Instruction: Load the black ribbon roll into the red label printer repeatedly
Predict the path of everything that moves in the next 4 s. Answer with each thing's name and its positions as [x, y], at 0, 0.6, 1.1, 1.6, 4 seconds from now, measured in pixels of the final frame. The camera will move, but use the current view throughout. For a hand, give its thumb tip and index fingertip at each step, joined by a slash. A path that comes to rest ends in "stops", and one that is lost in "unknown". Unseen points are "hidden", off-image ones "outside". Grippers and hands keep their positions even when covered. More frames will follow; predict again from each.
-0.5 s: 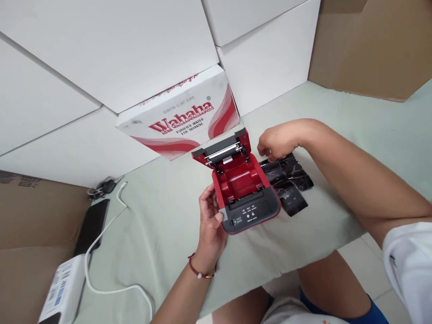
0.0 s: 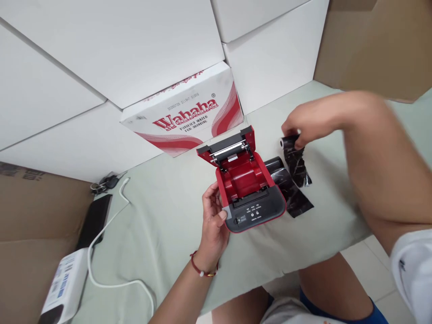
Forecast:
black ribbon roll: [291, 142] [240, 179] [241, 182] [242, 184] [244, 170]
left hand: [224, 210]/[218, 185] [224, 209]/[218, 185] [234, 232]/[227, 200] [243, 237]/[249, 220] [225, 208]/[215, 182]
right hand: [295, 143]/[296, 142] [249, 179]/[243, 180] [246, 174]/[244, 176] [225, 154]/[218, 144] [260, 163]/[260, 157]

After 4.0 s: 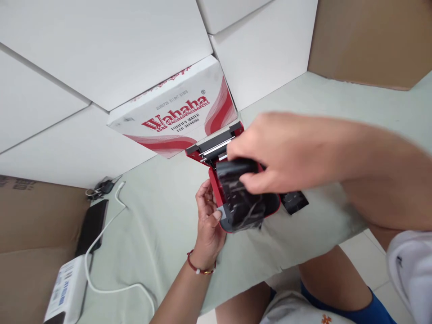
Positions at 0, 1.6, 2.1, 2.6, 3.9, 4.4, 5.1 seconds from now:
black ribbon roll: hidden hidden [237, 180] [237, 180] [237, 180] [257, 164] [273, 152]
black ribbon roll: [237, 168] [284, 145] stops
left hand: [220, 208]/[210, 181] [220, 207]/[212, 182] [235, 233]/[238, 210] [220, 249]/[203, 218] [224, 208]/[201, 176] [218, 208]/[212, 183] [217, 209]/[212, 183]

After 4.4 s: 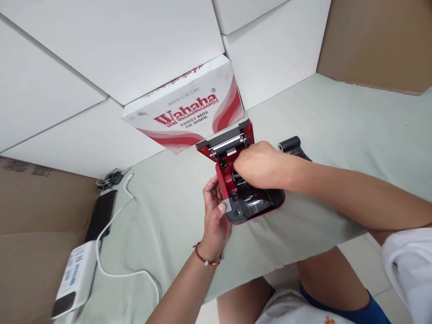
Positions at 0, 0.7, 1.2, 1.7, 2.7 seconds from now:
black ribbon roll: [262, 162] [278, 151] [273, 162] hidden hidden
black ribbon roll: [290, 144] [288, 145] [288, 146] [292, 181] [242, 177]
left hand: [223, 202]/[218, 178] [223, 202]/[217, 179] [223, 202]/[218, 179] [222, 202]/[218, 180] [245, 222]/[248, 206]

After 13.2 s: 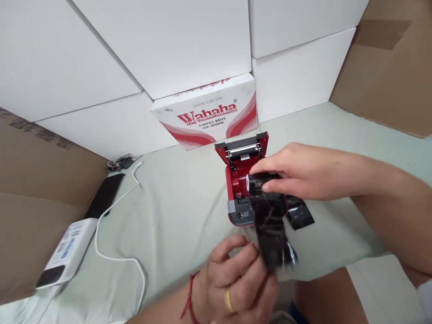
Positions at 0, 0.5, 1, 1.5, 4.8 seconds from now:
left hand: [257, 263]/[267, 275] [271, 233]/[277, 217] [276, 235]/[280, 225] [273, 230]/[282, 215] [234, 205]/[221, 161]

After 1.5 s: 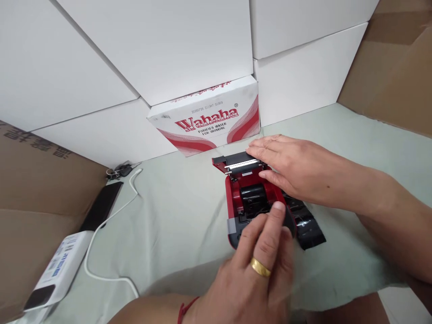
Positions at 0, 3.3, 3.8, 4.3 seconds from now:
left hand: [281, 258]/[291, 240] [235, 224]/[221, 171] [237, 220]/[233, 180] [233, 218]/[229, 180]

